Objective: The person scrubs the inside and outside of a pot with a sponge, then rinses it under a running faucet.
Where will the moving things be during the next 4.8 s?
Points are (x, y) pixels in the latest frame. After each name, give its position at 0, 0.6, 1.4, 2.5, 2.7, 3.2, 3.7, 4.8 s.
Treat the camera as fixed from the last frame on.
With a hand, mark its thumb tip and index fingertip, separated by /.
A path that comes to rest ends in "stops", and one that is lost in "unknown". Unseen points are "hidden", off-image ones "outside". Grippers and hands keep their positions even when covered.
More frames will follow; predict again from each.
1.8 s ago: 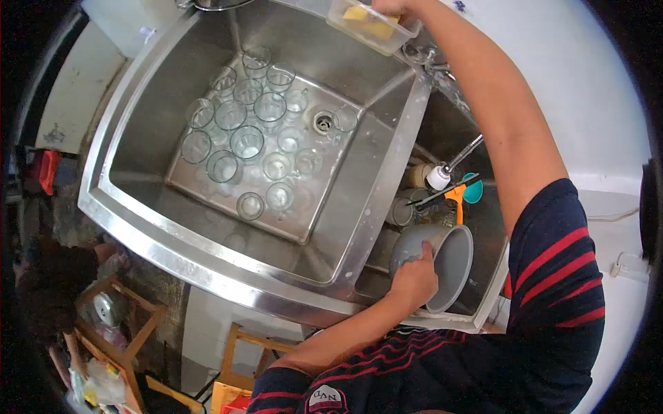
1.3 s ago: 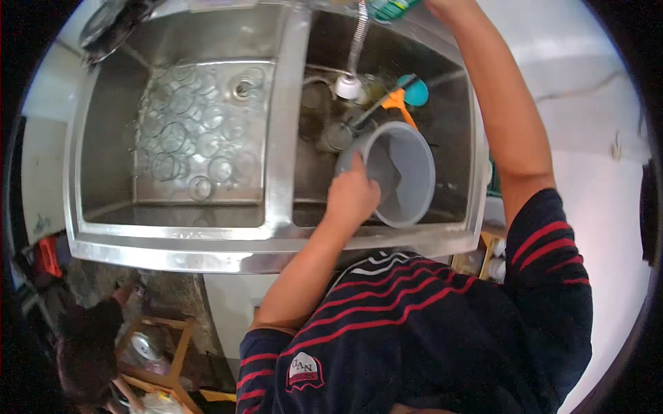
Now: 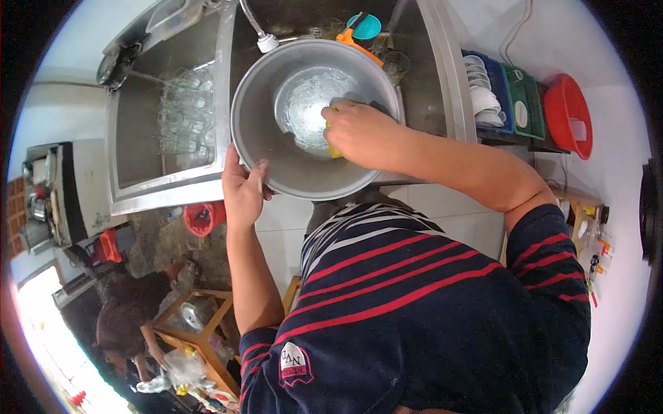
gray metal pot: (316, 119) (321, 125) (328, 124) (336, 124) (342, 130) (339, 130) (353, 120) (365, 114)
yellow sponge: (336, 141) (314, 99) (324, 158) (338, 85) (338, 166) (325, 161) (354, 149) hidden
left hand: (263, 156)/(255, 137) (276, 165)/(277, 156) (275, 158)/(276, 140) (282, 157)/(283, 138) (283, 159)/(285, 142) (283, 167)/(288, 156) (290, 142)/(286, 118) (301, 106)/(301, 93)
right hand: (346, 139)/(345, 135) (332, 112)/(327, 92) (335, 142)/(337, 139) (333, 103)/(340, 98) (337, 158)/(340, 149) (325, 170)/(331, 157) (362, 151)/(369, 140) (355, 99)/(354, 90)

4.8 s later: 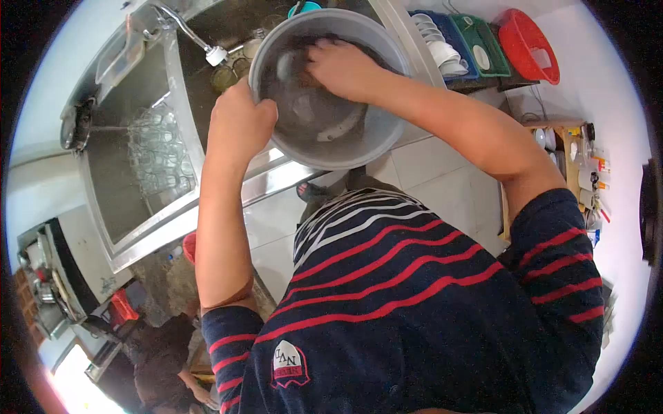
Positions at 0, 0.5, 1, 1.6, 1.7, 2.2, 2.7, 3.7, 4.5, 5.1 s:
gray metal pot: (329, 89) (334, 89) (358, 87) (336, 80) (346, 79) (346, 77) (333, 72) (335, 75) (310, 78) (293, 79)
yellow sponge: hidden (353, 134) (308, 120) (324, 119) (339, 91) (336, 96) (299, 104) (328, 102) (280, 103) (274, 114)
left hand: (265, 99)/(261, 87) (265, 74)/(261, 65) (293, 102)/(285, 66) (289, 77)/(286, 42) (293, 77)/(291, 42) (293, 68)/(301, 33) (299, 111)/(266, 80) (292, 105)/(271, 59) (270, 104)/(253, 65) (282, 114)/(245, 93)
right hand: (316, 80)/(312, 73) (354, 140)/(358, 133) (320, 139)/(309, 121) (330, 120)/(326, 111) (345, 102)/(337, 87) (344, 100)/(342, 94) (316, 119)/(309, 117) (336, 98)/(335, 94) (272, 95)/(268, 91) (280, 124)/(277, 122)

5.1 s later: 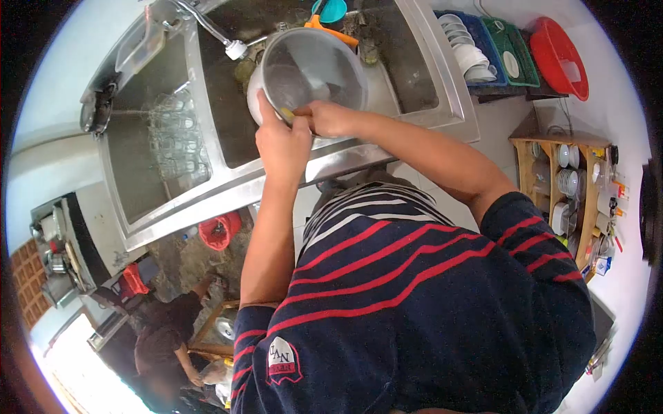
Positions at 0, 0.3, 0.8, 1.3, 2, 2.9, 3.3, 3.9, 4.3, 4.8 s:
gray metal pot: (309, 81) (309, 92) (314, 95) (313, 94) (322, 82) stops
yellow sponge: (290, 113) (288, 138) (324, 81) (343, 110) (311, 121) (292, 113) (304, 117) (324, 122) (308, 113) (335, 113)
left hand: (296, 116)/(260, 92) (260, 131)/(244, 94) (274, 141)/(239, 104) (275, 132)/(239, 95) (301, 123)/(260, 89) (294, 118)/(265, 81) (285, 121)/(255, 88) (280, 112)/(257, 78) (302, 114)/(286, 99) (283, 123)/(262, 91)
right hand: (296, 124)/(293, 120) (289, 140)/(294, 133) (325, 93)/(326, 84) (345, 119)/(341, 105) (326, 128)/(333, 127) (308, 123)/(313, 114) (319, 124)/(321, 124) (330, 125)/(336, 120) (310, 119)/(320, 121) (344, 108)/(344, 104)

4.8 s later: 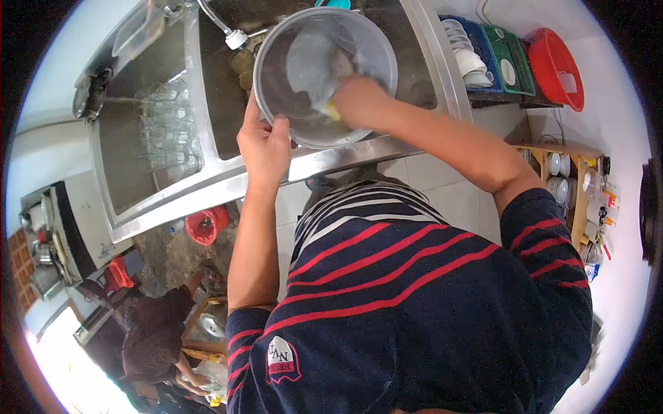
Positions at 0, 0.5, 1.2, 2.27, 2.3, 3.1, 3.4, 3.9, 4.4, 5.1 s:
gray metal pot: (324, 78) (310, 79) (301, 83) (295, 83) (293, 83) (312, 78) (321, 78) stops
yellow sponge: (334, 109) (318, 106) (272, 85) hidden hidden (312, 117) (311, 120) (288, 106) (280, 106) (295, 107)
left hand: (282, 115)/(262, 81) (271, 119)/(254, 84) (257, 120)/(244, 86) (258, 121)/(248, 96) (258, 121)/(247, 96) (285, 114)/(256, 81) (288, 115)/(255, 89) (289, 118)/(254, 85) (281, 119)/(255, 90) (294, 109)/(262, 83)
right hand: (343, 104)/(342, 101) (309, 91)/(307, 83) (278, 82)/(267, 74) (283, 67)/(281, 59) (294, 73)/(292, 65) (312, 124)/(321, 120) (319, 119)/(322, 117) (300, 114)/(296, 115) (299, 117)/(301, 114) (304, 118)/(304, 117)

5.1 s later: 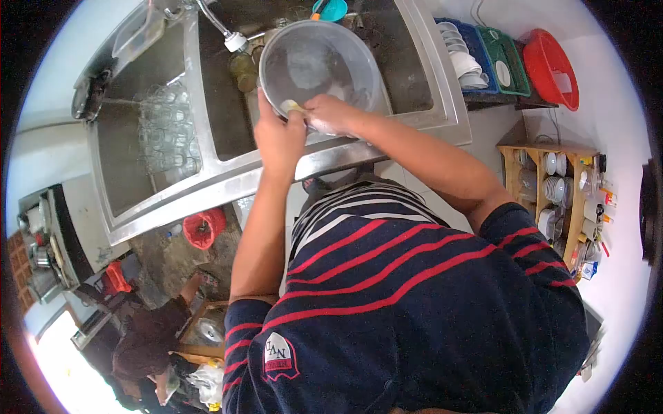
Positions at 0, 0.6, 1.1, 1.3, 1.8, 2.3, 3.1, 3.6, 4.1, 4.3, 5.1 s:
gray metal pot: (319, 79) (311, 80) (320, 81) (321, 80) (314, 83) (320, 82) (324, 78) (336, 76) (335, 79) (350, 79) (335, 77)
yellow sponge: (293, 108) (302, 129) (333, 77) (291, 110) (305, 95) (280, 87) (283, 92) (306, 106) (323, 124) (371, 87) (306, 108)
left hand: (293, 109)/(262, 83) (278, 112)/(258, 83) (285, 123)/(264, 95) (285, 122)/(266, 92) (282, 126)/(273, 109) (280, 123)/(269, 101) (289, 120)/(268, 92) (288, 104)/(271, 73) (294, 117)/(270, 81) (302, 111)/(277, 69) (293, 106)/(272, 69)
right hand: (302, 118)/(302, 118) (314, 131)/(314, 127) (338, 88)/(336, 81) (303, 115)/(297, 106) (320, 82)/(313, 65) (293, 95)/(273, 84) (298, 114)/(298, 109) (319, 123)/(320, 114) (344, 126)/(343, 119) (375, 98)/(372, 89) (319, 111)/(323, 107)

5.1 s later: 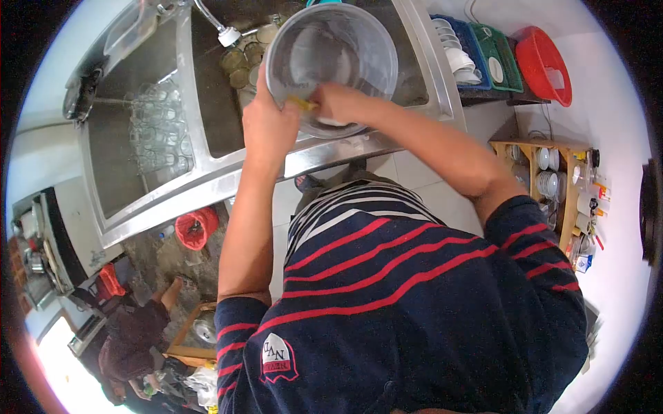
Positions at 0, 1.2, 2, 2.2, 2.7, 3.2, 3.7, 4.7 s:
gray metal pot: (330, 70) (331, 69) (308, 76) (304, 76) (298, 76) (304, 72) (304, 74) (330, 80)
yellow sponge: (300, 103) (307, 110) (264, 75) (293, 100) (271, 114) (283, 110) (301, 120) (372, 31)
left hand: (288, 100)/(266, 63) (297, 102)/(271, 60) (269, 107)/(249, 70) (266, 111)/(244, 75) (259, 110)/(241, 77) (263, 99)/(249, 65) (255, 88)/(252, 66) (311, 64)/(293, 68)
right hand: (313, 106)/(317, 103) (317, 118)/(322, 113) (274, 79)/(263, 69) (300, 95)/(290, 89) (283, 104)/(277, 98) (294, 113)/(297, 111) (305, 132)/(302, 108) (357, 57)/(361, 29)

